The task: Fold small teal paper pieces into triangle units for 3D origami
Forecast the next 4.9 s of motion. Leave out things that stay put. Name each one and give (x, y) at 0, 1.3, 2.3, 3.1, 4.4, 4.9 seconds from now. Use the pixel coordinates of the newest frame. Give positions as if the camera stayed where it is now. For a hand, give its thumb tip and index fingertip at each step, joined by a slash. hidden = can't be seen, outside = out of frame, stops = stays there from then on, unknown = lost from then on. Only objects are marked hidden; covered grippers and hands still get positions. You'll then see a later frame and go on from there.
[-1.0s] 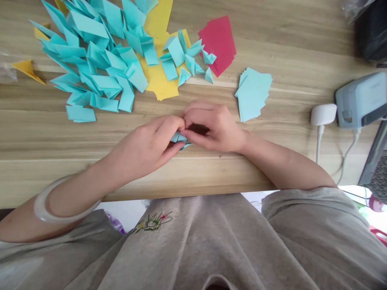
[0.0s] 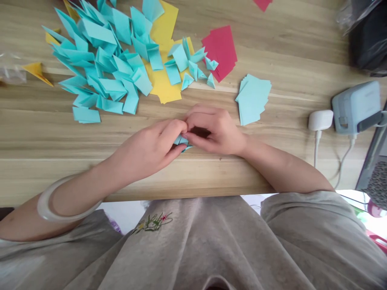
small folded teal paper piece: (182, 142) (182, 142) (183, 148) stops
left hand: (183, 144)/(185, 137) (183, 145)/(185, 138) (181, 147)/(182, 142) stops

